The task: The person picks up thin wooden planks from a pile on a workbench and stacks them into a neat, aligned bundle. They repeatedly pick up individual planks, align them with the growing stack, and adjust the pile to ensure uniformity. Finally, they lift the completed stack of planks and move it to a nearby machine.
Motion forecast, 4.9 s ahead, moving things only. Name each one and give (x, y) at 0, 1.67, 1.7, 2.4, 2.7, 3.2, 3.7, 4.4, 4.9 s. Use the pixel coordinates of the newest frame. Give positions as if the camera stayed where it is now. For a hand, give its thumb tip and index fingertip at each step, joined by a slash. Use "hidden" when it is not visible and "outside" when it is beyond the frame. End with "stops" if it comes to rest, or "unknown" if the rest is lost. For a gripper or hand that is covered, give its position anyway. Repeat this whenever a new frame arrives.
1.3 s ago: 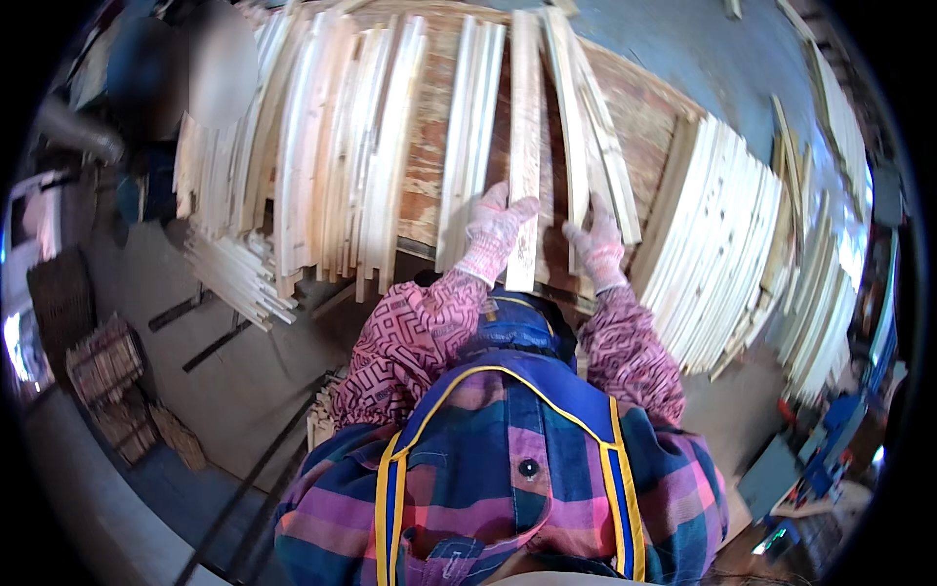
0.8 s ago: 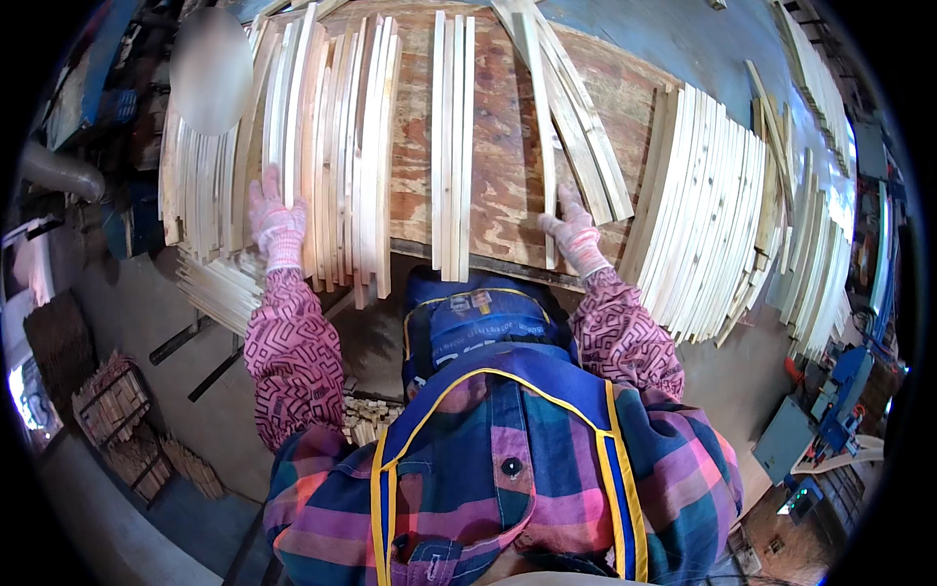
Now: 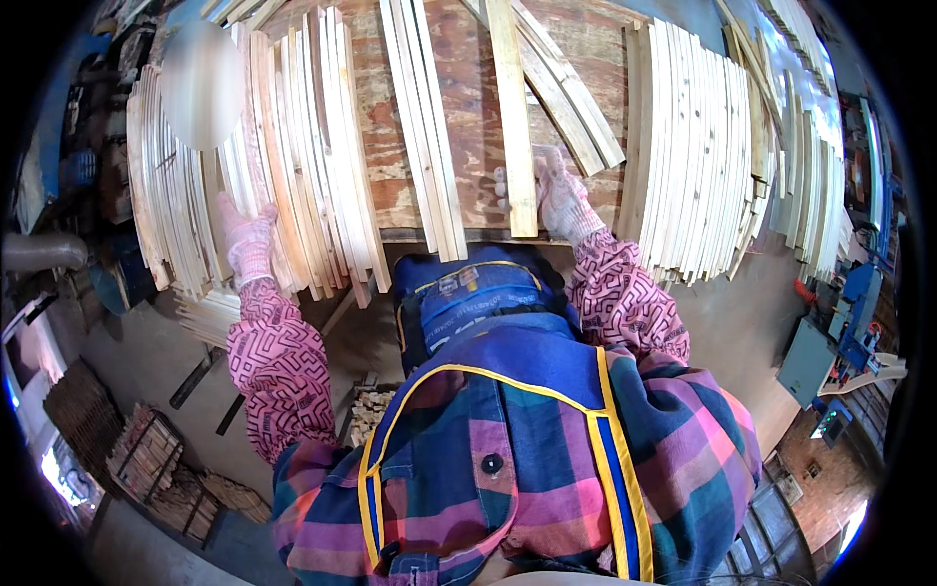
thin wooden plank: (550, 91) (357, 114) (335, 121) (280, 138) hidden hidden hidden hidden hidden
thin wooden plank: (568, 81) (530, 28) (535, 31) (458, 101) (419, 83) (428, 82) (428, 82) hidden hidden
thin wooden plank: hidden hidden hidden outside outside outside (390, 41) (372, 41) (190, 314)
thin wooden plank: hidden hidden hidden hidden hidden hidden hidden outside (325, 96)
aligned bundle of wooden planks: (425, 125) (425, 125) (425, 125) (425, 125) (408, 103) (411, 87) (419, 109) stops
left hand: (270, 209)/(222, 197) (410, 175)/(365, 158) (380, 180)/(339, 166) (332, 181)/(291, 161) (448, 163)/(397, 136) (420, 128)/(379, 98) (367, 89)/(348, 64) (389, 158)/(336, 129) (263, 328)/(253, 336)
right hand: (556, 146)/(507, 160) (558, 125)/(589, 93) (560, 128)/(591, 97) (467, 191)/(471, 179) (405, 12)/outside outside outside outside (367, 66)/(369, 68)

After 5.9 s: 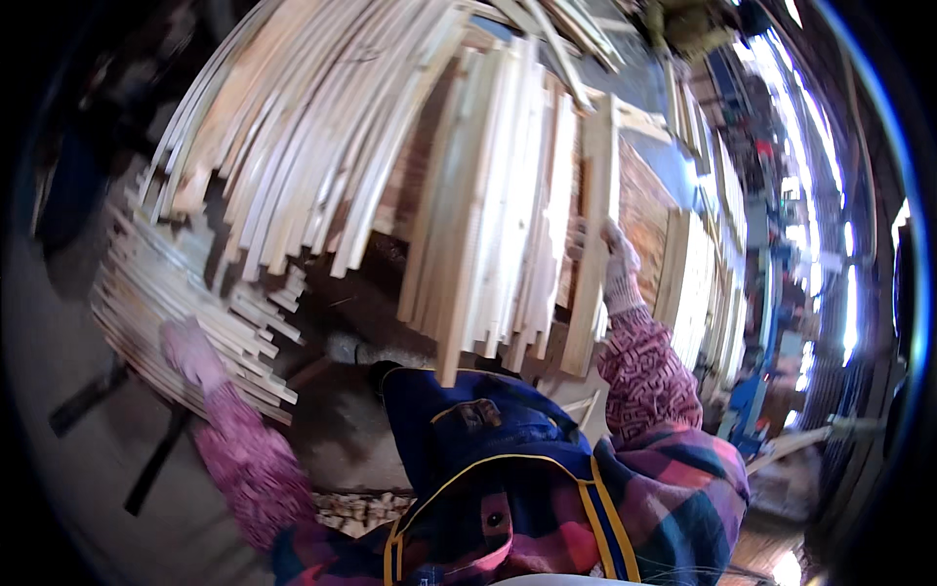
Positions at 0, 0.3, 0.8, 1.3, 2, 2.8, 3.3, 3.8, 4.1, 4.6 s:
thin wooden plank: (594, 234) (596, 230) (569, 213) (569, 213) hidden hidden hidden hidden hidden hidden
thin wooden plank: hidden (557, 43) (557, 43) (557, 23) (610, 117) (575, 215) (594, 212) hidden hidden hidden
thin wooden plank: hidden hidden (659, 140) (659, 140) (655, 136) (660, 208) (662, 213) (663, 226) (633, 212) (640, 214)
thin wooden plank: hidden hidden (663, 151) (663, 151) (655, 146) (644, 209) (649, 236) (609, 207) (609, 207) hidden
thin wooden plank: hidden hidden (667, 160) (667, 160) (669, 150) (730, 214) (730, 214) (730, 214) (689, 208) (712, 239)
left hand: (171, 319)/(159, 309) (526, 363)/(499, 325) (488, 271)/(478, 233) (546, 200)/(539, 156) (607, 142)/(582, 132) (567, 278)/(532, 246) (645, 278)/(628, 266) (634, 274)/(612, 247) (603, 281)/(596, 247) (610, 269)/(609, 236)
right hand: (613, 219)/(584, 222) (609, 223)/(582, 217) (622, 176)/(616, 162) (555, 78)/(554, 68) (631, 144)/(618, 111) (629, 282)/(647, 270) (631, 276)/(646, 267) (644, 301)/(629, 289) (612, 264)/(622, 248) (636, 287)/(623, 271)

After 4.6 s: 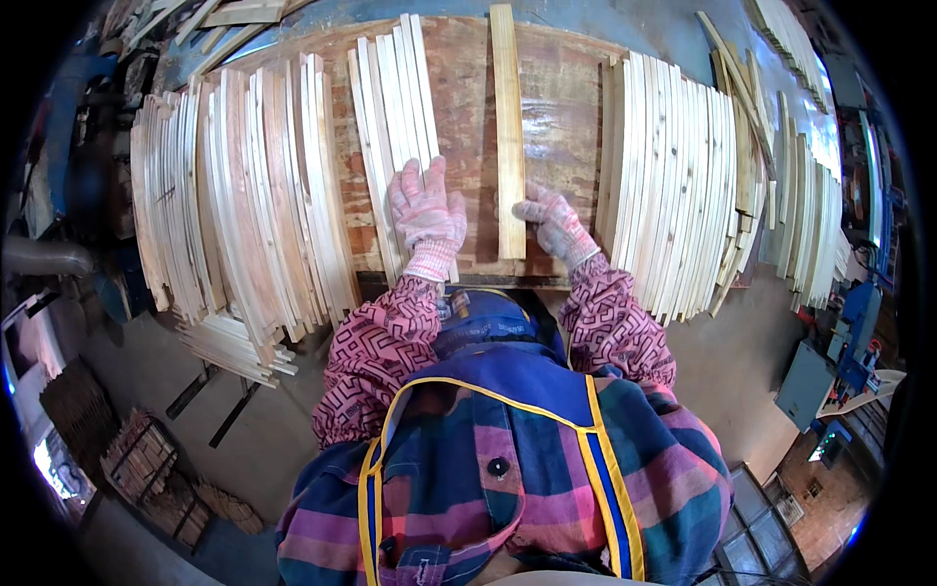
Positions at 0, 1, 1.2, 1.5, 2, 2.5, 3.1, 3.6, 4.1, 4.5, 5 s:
thin wooden plank: (508, 132) (458, 47) (389, 58) (218, 116) (200, 112) hidden hidden hidden hidden hidden hidden
thin wooden plank: hidden hidden hidden hidden hidden outside (508, 53) (468, 109) (449, 127) hidden hidden
thin wooden plank: hidden hidden hidden hidden hidden hidden (472, 29) (487, 54) (502, 125) (459, 120) (460, 136)
thin wooden plank: hidden hidden hidden hidden hidden hidden (537, 132) (527, 95) (527, 95) (491, 144) (526, 155)
left hand: (453, 201)/(431, 165) (434, 138)/(410, 120) (456, 142)/(437, 130) (294, 204)/(272, 192) (277, 233)/(228, 221) (276, 236)/(228, 218) (354, 182)/(345, 153) (478, 216)/(458, 190) (494, 176)/(487, 157) (502, 207)/(478, 175) (448, 205)/(457, 176)
right hand: (513, 209)/(504, 187) (508, 131)/(482, 128) (451, 192)/(442, 193) (429, 61)/(424, 62) (277, 21)/(261, 3) outside (529, 158)/(535, 163) (516, 141)/(534, 108) (518, 208)/(514, 209) (492, 183)/(525, 149) (524, 209)/(542, 187)

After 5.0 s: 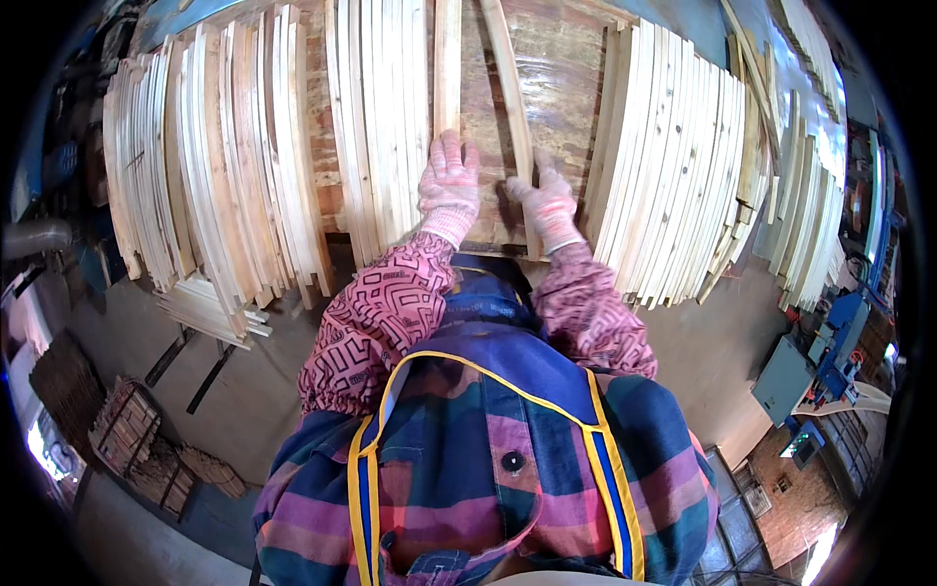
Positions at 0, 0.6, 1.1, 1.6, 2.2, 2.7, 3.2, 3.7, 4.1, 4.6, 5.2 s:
thin wooden plank: (447, 95) (475, 87) (428, 99) hidden hidden hidden hidden hidden hidden hidden hidden
thin wooden plank: (517, 120) (525, 99) (442, 100) hidden hidden hidden hidden hidden hidden hidden hidden
thin wooden plank: outside outside outside outside (528, 22) (274, 102) (270, 134) hidden hidden hidden hidden
thin wooden plank: outside outside outside outside outside outside outside outside (488, 26) (447, 51) (448, 80)
thin wooden plank: outside outside outside outside outside outside outside outside (551, 50) (561, 57) (462, 83)
aligned bundle of wooden planks: (378, 125) (378, 125) (395, 99) (392, 99) (392, 82) (388, 87) (388, 87) (388, 87) (388, 87) (388, 87) (403, 97)
left hand: (429, 167)/(441, 138) (498, 147)/(460, 107) (408, 144)/(352, 124) (417, 155)/(354, 134) (409, 113)/(359, 76) (278, 145)/(249, 129) (271, 194)/(242, 171) (463, 94)/(443, 67) (482, 82)/(485, 95) (473, 182)/(449, 138) (377, 137)/(332, 122)
right hand: (511, 177)/(532, 155) (531, 150)/(522, 134) (465, 113)/(463, 94) outside (522, 50)/(514, 36) outside outside (541, 58)/(585, 21) (565, 97)/(536, 105) (573, 101)/(545, 104) (484, 145)/(487, 128)

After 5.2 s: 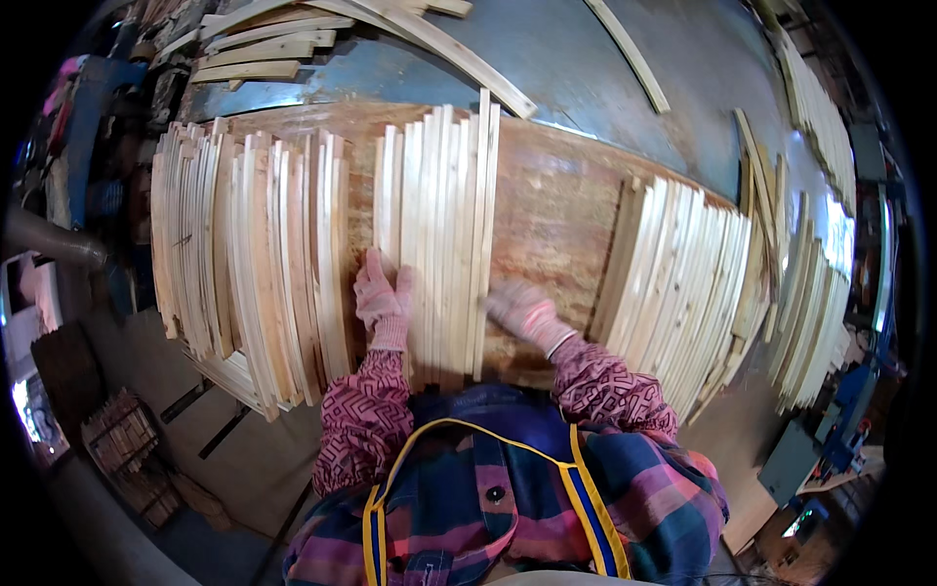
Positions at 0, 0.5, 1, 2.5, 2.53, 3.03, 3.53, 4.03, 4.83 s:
pair of thin wooden planks: hidden (382, 13) (573, 171) hidden hidden hidden hidden hidden hidden
aligned bundle of wooden planks: (435, 242) (441, 233) (434, 235) (455, 259) (456, 254) (567, 151) (477, 281) (467, 295) (683, 341)
left hand: (410, 274)/(370, 252) (417, 282)/(376, 258) (471, 264)/(444, 226) (413, 204)/(404, 181) (411, 199)/(404, 175) (353, 196)/(408, 139) (364, 305)/(393, 281) (420, 309)/(371, 278) (639, 399)/(629, 330)
right hand: (502, 293)/(506, 276) (441, 58)/(444, 15) (586, 195)/(566, 198) (511, 182)/(557, 164) (525, 170)/(563, 150) (634, 201)/(651, 166) (553, 351)/(550, 313) (508, 334)/(554, 300) (692, 415)/(721, 368)

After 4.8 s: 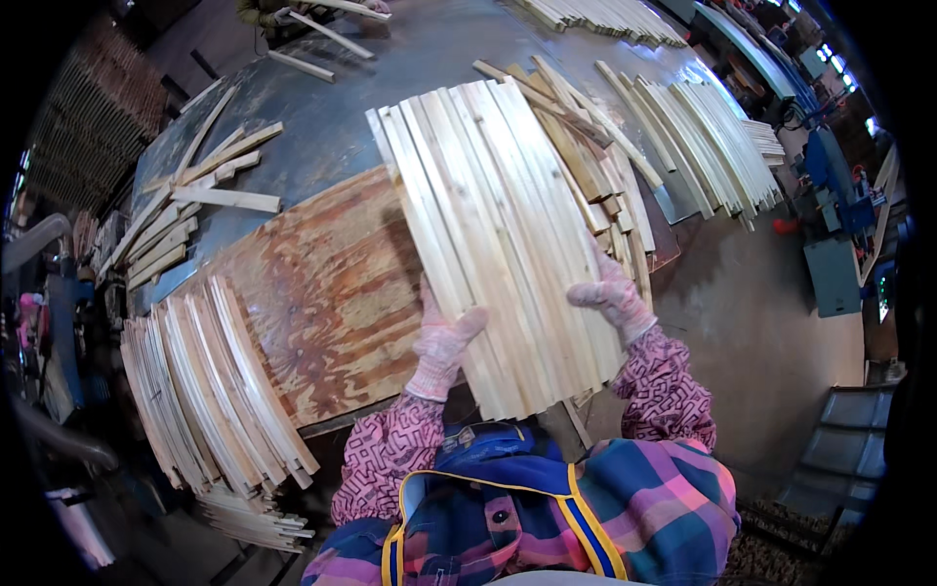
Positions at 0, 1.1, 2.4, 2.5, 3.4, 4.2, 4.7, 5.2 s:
aligned bundle of wooden planks: (501, 242) (531, 187) stops
thin wooden plank: hidden (191, 236) (206, 362) (208, 363) hidden hidden hidden hidden
thin wooden plank: hidden (203, 205) (217, 207) (218, 224) (264, 291) (233, 300) stops
thin wooden plank: hidden hidden (180, 164) (180, 164) (206, 203) (184, 275) (208, 279) (188, 284)
small bunch of wooden planks: hidden hidden hidden hidden hidden (165, 228) (171, 225) (267, 201)
left hand: (478, 312)/(439, 270) (372, 389)/(368, 377) (271, 431)/(249, 415) (269, 432)/(249, 415) (319, 361)/(317, 351) (312, 358)/(280, 349) (314, 363)/(285, 353) (319, 364)/(286, 353)
right hand: (575, 290)/(581, 234) (359, 300)/(364, 259) (274, 225)/(273, 230) (291, 243)/(286, 249) (285, 219)/(288, 201) (227, 248)/(223, 235) (194, 209)/(178, 215) (351, 244)/(336, 219)

